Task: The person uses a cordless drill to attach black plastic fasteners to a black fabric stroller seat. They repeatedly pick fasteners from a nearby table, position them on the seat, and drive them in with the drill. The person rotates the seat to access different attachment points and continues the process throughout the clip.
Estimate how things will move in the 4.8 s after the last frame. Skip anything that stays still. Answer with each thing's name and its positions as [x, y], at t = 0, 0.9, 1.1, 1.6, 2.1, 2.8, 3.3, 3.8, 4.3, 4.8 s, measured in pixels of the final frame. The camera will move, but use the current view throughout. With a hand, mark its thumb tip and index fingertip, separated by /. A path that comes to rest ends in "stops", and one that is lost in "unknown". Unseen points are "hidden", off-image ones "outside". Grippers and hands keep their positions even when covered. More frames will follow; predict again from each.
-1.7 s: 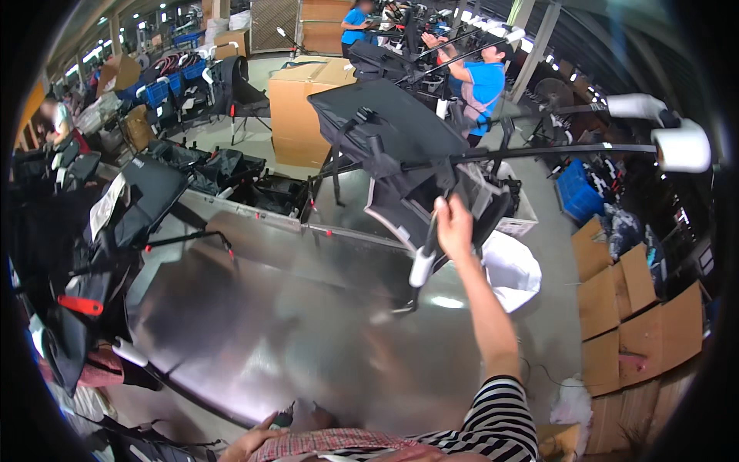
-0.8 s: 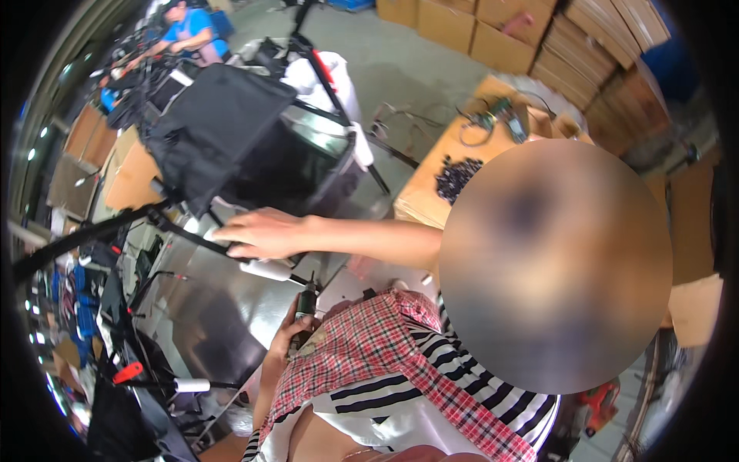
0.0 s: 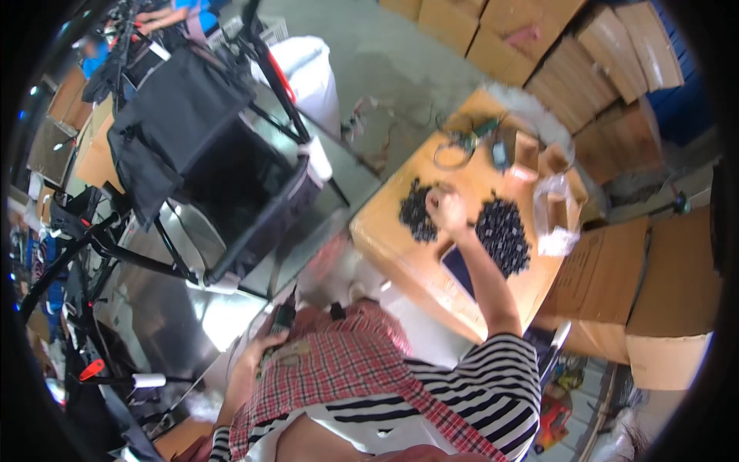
green power drill: [281, 321] [172, 360] [163, 351] [154, 332] [128, 321] [128, 284] [119, 289] [123, 304] [128, 357] [135, 381]
black fabric stroller seat with frame: [202, 162] [202, 162] [202, 162] [202, 162] [205, 145] [186, 140] [202, 134] [132, 139] [253, 187] [260, 208]
small black plastic fastener: [436, 202] [151, 259] [146, 254] [148, 242] [112, 252] [105, 205] [93, 218] [80, 233] [57, 298] [59, 319]
left hand: [285, 335]/[282, 313] [193, 398]/[157, 314] [178, 390]/[154, 306] [162, 369]/[153, 286] [128, 363]/[131, 283] [130, 316]/[125, 241] [122, 326]/[116, 252] [129, 335]/[112, 265] [139, 392]/[103, 317] [150, 410]/[115, 345]
right hand: [430, 201]/[432, 200] [143, 250]/[148, 253] [139, 245]/[145, 249] [143, 240]/[149, 237] [135, 151]/[126, 140] [182, 336]/[160, 319] [123, 150]/[118, 143] [56, 112]/[45, 101] [337, 340]/[248, 286] [183, 120]/[180, 106]

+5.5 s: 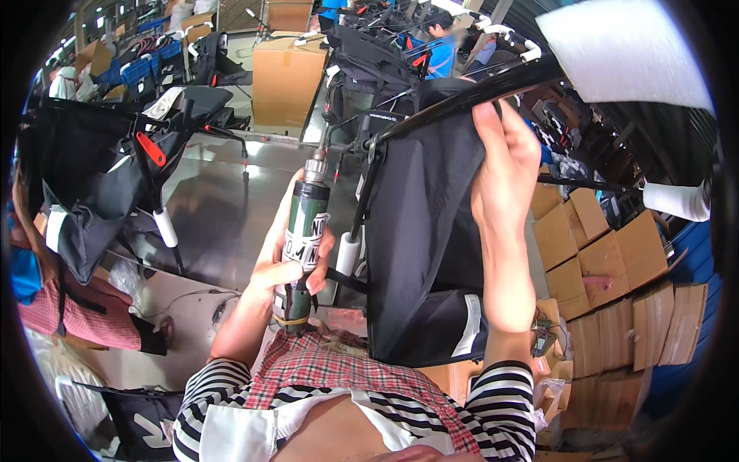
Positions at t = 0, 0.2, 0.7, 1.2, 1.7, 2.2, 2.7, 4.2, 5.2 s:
green power drill: [305, 237] [299, 239] [292, 235] [299, 239] [317, 244] [356, 249] [381, 251] [406, 303] [397, 325]
black fabric stroller seat with frame: [421, 225] [428, 224] [422, 215] [426, 224] [422, 225] [442, 232] [454, 242] [424, 236] [424, 236]
small black plastic fastener: [329, 118] [323, 118] [312, 116] [325, 116] [367, 110] [444, 123] [465, 119] hidden hidden
left hand: [299, 268]/[303, 183] [296, 268]/[299, 178] [289, 270]/[292, 177] [294, 273]/[298, 176] [320, 297]/[321, 173] [363, 331]/[366, 183] [404, 321]/[385, 178] [361, 354]/[424, 322] [379, 390]/[420, 281]
right hand: [475, 99]/[467, 85] [523, 98]/[506, 113] [500, 96]/[484, 88] [498, 92]/[492, 80] [427, 118]/[434, 94] [464, 116]/[465, 89] [474, 123]/[467, 84] [476, 365]/[477, 366] [496, 259]/[489, 261]

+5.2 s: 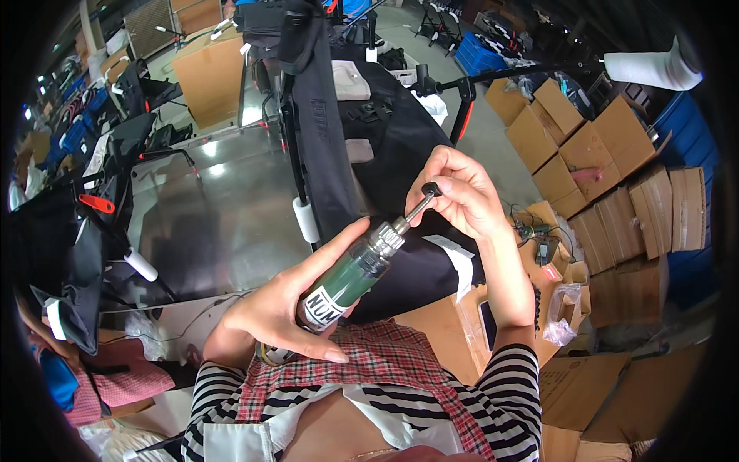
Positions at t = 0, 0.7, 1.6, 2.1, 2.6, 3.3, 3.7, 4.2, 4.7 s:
green power drill: [343, 285] [306, 279] [192, 214] [220, 209] [231, 208] [237, 118] [248, 115] [292, 217] [299, 207]
black fabric stroller seat with frame: [375, 167] [375, 167] [386, 138] [380, 183] [368, 165] [375, 180] [370, 162] [375, 158] [377, 165]
small black plastic fastener: [431, 189] [403, 177] [196, 70] [208, 68] [196, 58] outside outside [297, 79] [300, 68]
left hand: [345, 363]/[358, 227] [290, 354]/[328, 215] [179, 261]/[195, 141] [224, 251]/[201, 140] [252, 244]/[190, 144] [271, 132]/[194, 62] [284, 120]/[201, 55] [337, 264]/[266, 151] [332, 256]/[282, 141]
right hand: [438, 177]/[432, 182] [417, 170]/[405, 162] [274, 137]/[273, 115] [322, 61]/[320, 44] [277, 76]/[273, 45] [310, 76]/[331, 73] [308, 57]/[324, 6] [312, 63]/[301, 36] [314, 64]/[311, 40]

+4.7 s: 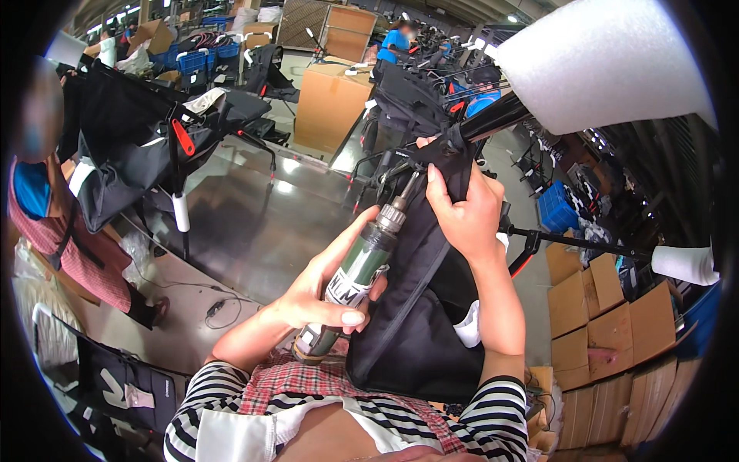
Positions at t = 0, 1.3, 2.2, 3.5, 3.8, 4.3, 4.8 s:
green power drill: [358, 273] [373, 275] [264, 341] [390, 348] [390, 344] [389, 300] [420, 315]
black fabric stroller seat with frame: [427, 271] [438, 287] [430, 290] [383, 268] [420, 277] [447, 244] [390, 198]
left hand: [362, 323]/[372, 214] [383, 312]/[388, 217] [315, 356]/[325, 342] [416, 338]/[421, 287] [411, 334]/[425, 291] [398, 289]/[410, 257] [432, 317]/[442, 280]
right hand: [430, 170]/[437, 149] [428, 168]/[432, 148] [510, 315]/[502, 319] [354, 354]/[348, 341] [429, 356]/[427, 348] [549, 434]/[547, 426] [555, 444]/[550, 442]

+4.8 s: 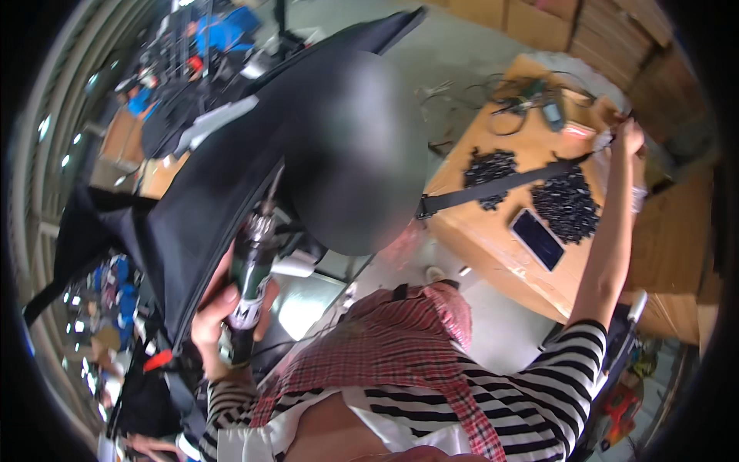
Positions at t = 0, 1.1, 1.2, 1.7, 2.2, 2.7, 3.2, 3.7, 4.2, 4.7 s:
green power drill: [249, 286] [262, 336] [274, 343] [311, 363] [336, 388] [311, 356] [308, 294] [312, 283] [329, 316] [343, 337]
black fabric stroller seat with frame: [225, 191] [256, 190] [254, 183] [308, 164] [275, 226] [210, 345] [204, 340] stops
black fabric stroller seat with frame: [176, 125] [176, 125] [176, 125] [176, 125] [176, 125] [176, 125] [188, 110] [177, 134] [194, 164] [233, 154]
left hand: [232, 297]/[241, 227] [260, 318]/[272, 263] [282, 330]/[290, 280] [336, 326]/[343, 298] [320, 355]/[319, 341] [310, 354]/[304, 340] [301, 292]/[312, 291] [303, 280]/[315, 284] [323, 314]/[327, 301] [342, 337]/[342, 319]
right hand: [611, 104]/[604, 106] [343, 129]/[354, 107] [368, 129]/[372, 115] [467, 71]/[469, 76] [298, 125]/[297, 140] [217, 280]/[225, 297] [251, 95]/[262, 98] [224, 82]/[234, 87] [241, 199]/[239, 189] [292, 231]/[272, 220]

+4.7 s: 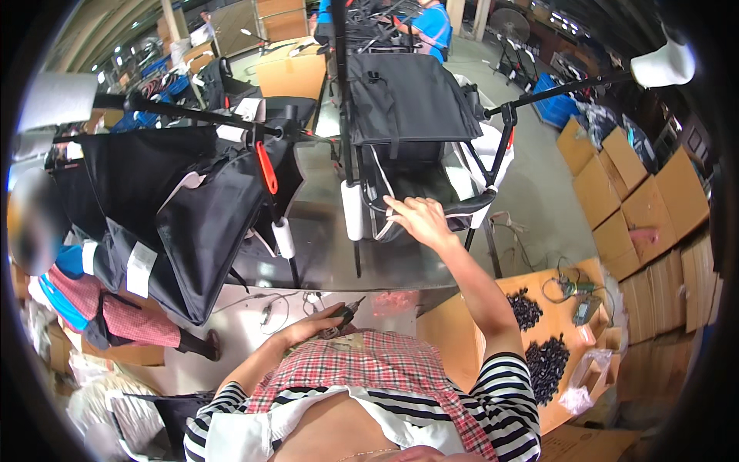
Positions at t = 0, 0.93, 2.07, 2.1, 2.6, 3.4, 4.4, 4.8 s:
green power drill: [336, 321] [385, 318] [335, 268] [333, 266] [289, 239] [306, 192] [290, 192] [293, 206]
black fabric stroller seat with frame: [413, 133] [429, 155] [429, 155] [429, 155] [417, 130] [416, 125] [432, 121] [434, 118]
small black plastic fastener: hidden hidden [388, 203] [387, 203] [336, 166] [328, 113] [293, 106] [292, 97]
left hand: [341, 320]/[344, 308] [386, 321]/[385, 315] [333, 304]/[352, 233] [326, 300]/[351, 234] [255, 266]/[317, 203] [285, 205]/[319, 158] [287, 196]/[292, 149] [282, 216]/[292, 151]
right hand: [393, 220]/[390, 199] [524, 294]/[526, 292] [389, 196]/[391, 201] [385, 196]/[389, 200] [389, 92]/[388, 98] [409, 156]/[412, 167] [375, 84]/[384, 79] [447, 52]/outside

